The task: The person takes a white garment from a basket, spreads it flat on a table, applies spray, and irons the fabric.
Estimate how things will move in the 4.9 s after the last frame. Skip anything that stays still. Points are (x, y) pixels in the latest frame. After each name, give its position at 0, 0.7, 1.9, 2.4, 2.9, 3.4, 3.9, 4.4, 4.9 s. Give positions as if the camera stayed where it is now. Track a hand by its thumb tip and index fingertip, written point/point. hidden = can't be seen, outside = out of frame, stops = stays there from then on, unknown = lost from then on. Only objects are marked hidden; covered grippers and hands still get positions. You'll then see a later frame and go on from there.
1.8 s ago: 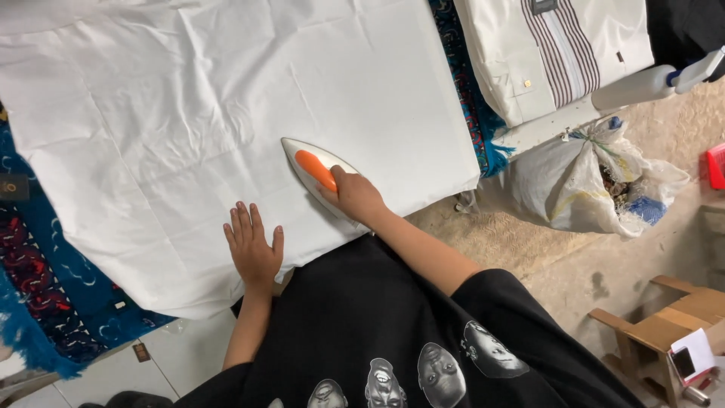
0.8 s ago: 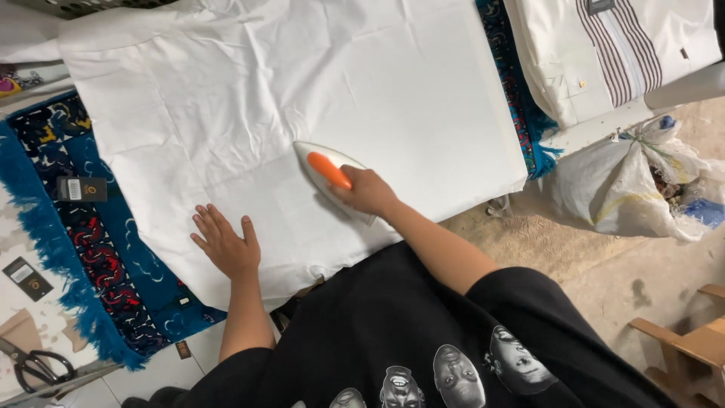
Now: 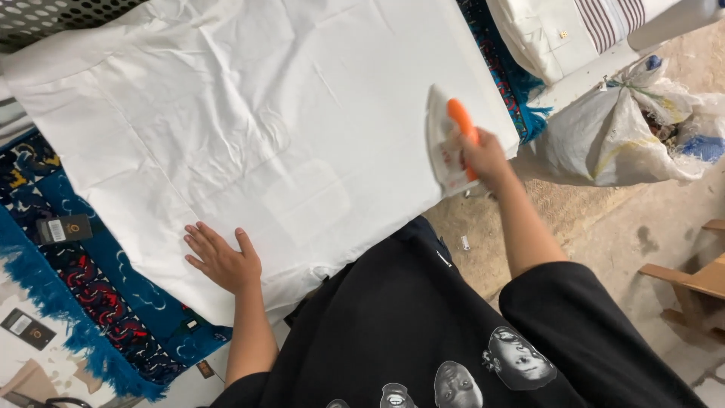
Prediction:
white iron with orange handle: (450, 142) (502, 134) (318, 207) (309, 231) (321, 194) (222, 260) (284, 222) (200, 253) (257, 272)
left hand: (237, 230)/(198, 224) (239, 229)/(199, 223) (185, 284)/(151, 263) (184, 285)/(152, 262) (184, 286)/(150, 264) (165, 293)/(138, 272) (163, 294)/(132, 275) (206, 326)/(208, 320) (243, 308)/(248, 308)
right hand: (456, 136)/(457, 142) (506, 133)/(510, 134) (321, 219)/(326, 205) (312, 238)/(318, 229) (323, 202)/(329, 196) (227, 273)/(232, 261) (291, 233)/(293, 229) (216, 263)/(214, 245) (278, 280)/(280, 266)

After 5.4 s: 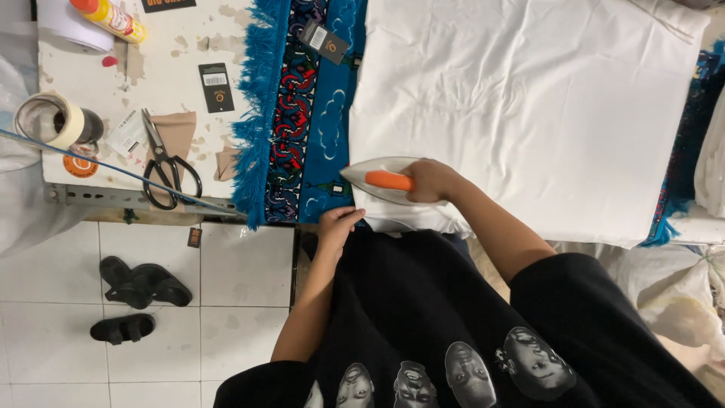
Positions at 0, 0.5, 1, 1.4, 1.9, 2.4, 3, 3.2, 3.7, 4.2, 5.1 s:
white iron with orange handle: (390, 180) (426, 174) (420, 189) (556, 217) (423, 171) (554, 183) (431, 156) (518, 186) (489, 210) (639, 216) outside
left hand: (365, 211)/(358, 210) (362, 212)/(357, 214) (362, 211)/(355, 214) (359, 210)/(353, 212) (357, 210)/(351, 210) (357, 211)/(350, 213) (369, 137)/(362, 107) (370, 136)/(362, 105) (418, 171)/(413, 140) (452, 200)/(438, 167) (421, 214)/(406, 217)
right hand: (414, 199)/(407, 191) (446, 190)/(441, 180) (442, 209)/(435, 201) (561, 224)/(562, 222) (433, 190)/(432, 181) (560, 192)/(561, 187) (440, 175)/(437, 168) (526, 198)/(526, 190) (496, 232)/(492, 221) (650, 222)/(644, 220) outside

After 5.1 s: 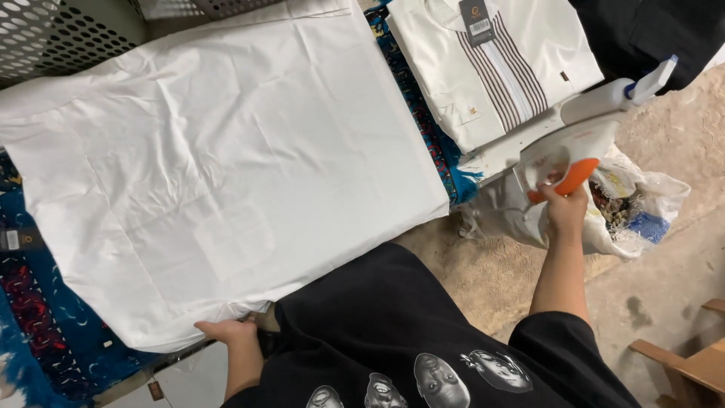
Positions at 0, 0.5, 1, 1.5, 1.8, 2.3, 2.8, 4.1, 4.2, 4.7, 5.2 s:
white iron with orange handle: (564, 161) (539, 153) stops
white long-sleeved shirt: (227, 170) (228, 180) (236, 174) (251, 186) (250, 192) (231, 198) (209, 158) (218, 145) (217, 145) (218, 159) (212, 157)
left hand: (197, 322)/(221, 315) (251, 309)/(261, 294) (268, 297)/(280, 288) (239, 329)/(252, 313) outside/(197, 390) outside/(107, 400) (29, 289)/(28, 299) (97, 299)/(78, 294) (103, 298)/(86, 297) (69, 289)/(66, 295) (83, 291)/(91, 291)
right hand: (543, 181)/(554, 172) (516, 165)/(533, 153) (452, 190)/(446, 204) (431, 210)/(437, 217) (444, 208)/(441, 200) (446, 190)/(448, 166) (415, 126)/(410, 118) (400, 147)/(417, 131) (403, 140)/(419, 131) (418, 133)/(424, 129) (404, 132)/(417, 127)

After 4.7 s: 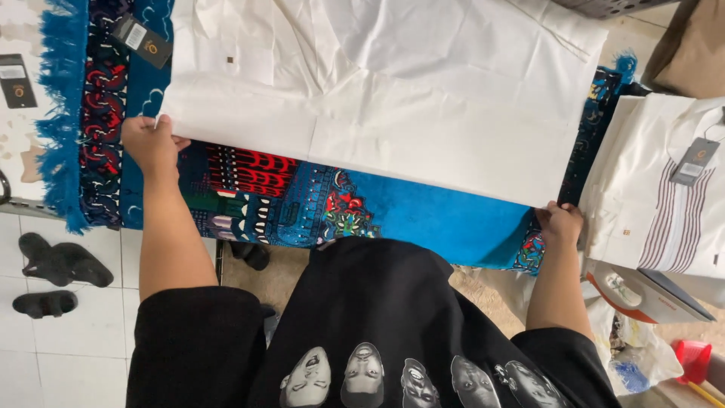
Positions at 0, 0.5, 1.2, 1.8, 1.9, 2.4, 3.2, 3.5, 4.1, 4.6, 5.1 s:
white long-sleeved shirt: (379, 91) (376, 86) (364, 155) (360, 149) (355, 144) (342, 129) (326, 131) (337, 150) (356, 150) (356, 150) (362, 148)
left hand: (163, 116)/(156, 119) (184, 132)/(183, 133) (172, 204)/(163, 207) (160, 205)/(160, 211) (155, 208)/(159, 213) (160, 216)/(162, 216) (149, 215)/(153, 216) (148, 216)/(144, 223) (326, 224)/(321, 194) (328, 225)/(320, 195) (216, 220)/(196, 231)
right hand: (553, 200)/(561, 201) (547, 193)/(556, 194) (513, 261)/(535, 262) (467, 232)/(488, 220) (426, 209)/(434, 199) (244, 120)/(264, 117) (355, 105)/(364, 79) (394, 218)/(407, 190) (494, 222)/(512, 201) (494, 221)/(511, 200) (501, 261)/(524, 260)

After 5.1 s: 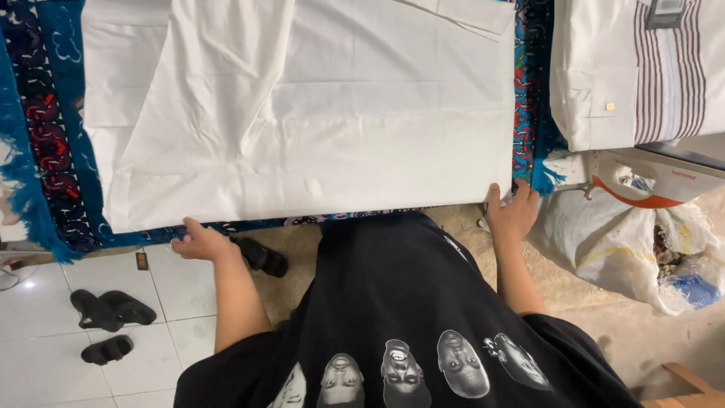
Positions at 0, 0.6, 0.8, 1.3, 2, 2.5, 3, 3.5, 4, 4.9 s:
white spray bottle with blue collar: hidden hidden hidden hidden hidden hidden outside outside outside (655, 299)
left hand: (186, 220)/(172, 235) (316, 196)/(306, 171) (326, 195)/(314, 168) (352, 218)/(347, 191) (321, 201)/(308, 177) (322, 198)/(310, 173) (324, 197)/(312, 171) (327, 183)/(313, 155) stops
right hand: (492, 189)/(517, 181) (350, 219)/(341, 192) (408, 210)/(406, 190) (438, 203)/(451, 176) (368, 224)/(358, 199) (509, 233)/(531, 219) (511, 203)/(524, 183) (461, 136)/(458, 111) outside (581, 258)/(626, 247)

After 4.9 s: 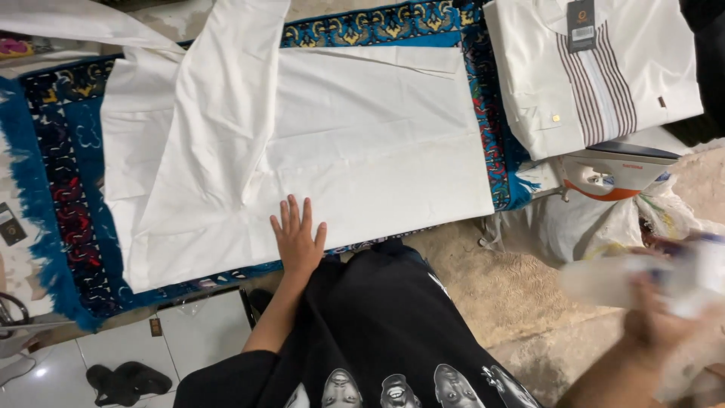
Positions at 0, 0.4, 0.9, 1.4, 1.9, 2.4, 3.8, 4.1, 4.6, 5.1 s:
white iron with orange handle: (612, 172) (612, 172) (612, 172) (612, 172) (612, 172) (612, 172) (612, 172) (612, 172) (613, 173) (451, 233)
white spray bottle with blue collar: (634, 283) (422, 272) (333, 295) (229, 315) (368, 270) (267, 304) (436, 3) hidden hidden hidden
left hand: (324, 223)/(309, 198) (286, 245)/(277, 220) (158, 262)/(120, 257) (149, 275)/(150, 277) (145, 277)/(146, 280) (138, 278)/(137, 282) (310, 314)/(320, 325) (306, 288)/(304, 292) (314, 271)/(315, 264) (287, 245)/(285, 241)
right hand: (565, 255)/(602, 240) (400, 280)/(414, 264) (317, 301)/(326, 280) (221, 329)/(218, 308) (358, 260)/(367, 250) (261, 315)/(252, 297) outside (442, 121)/(445, 130) (574, 180)/(620, 179) (461, 238)/(468, 223)

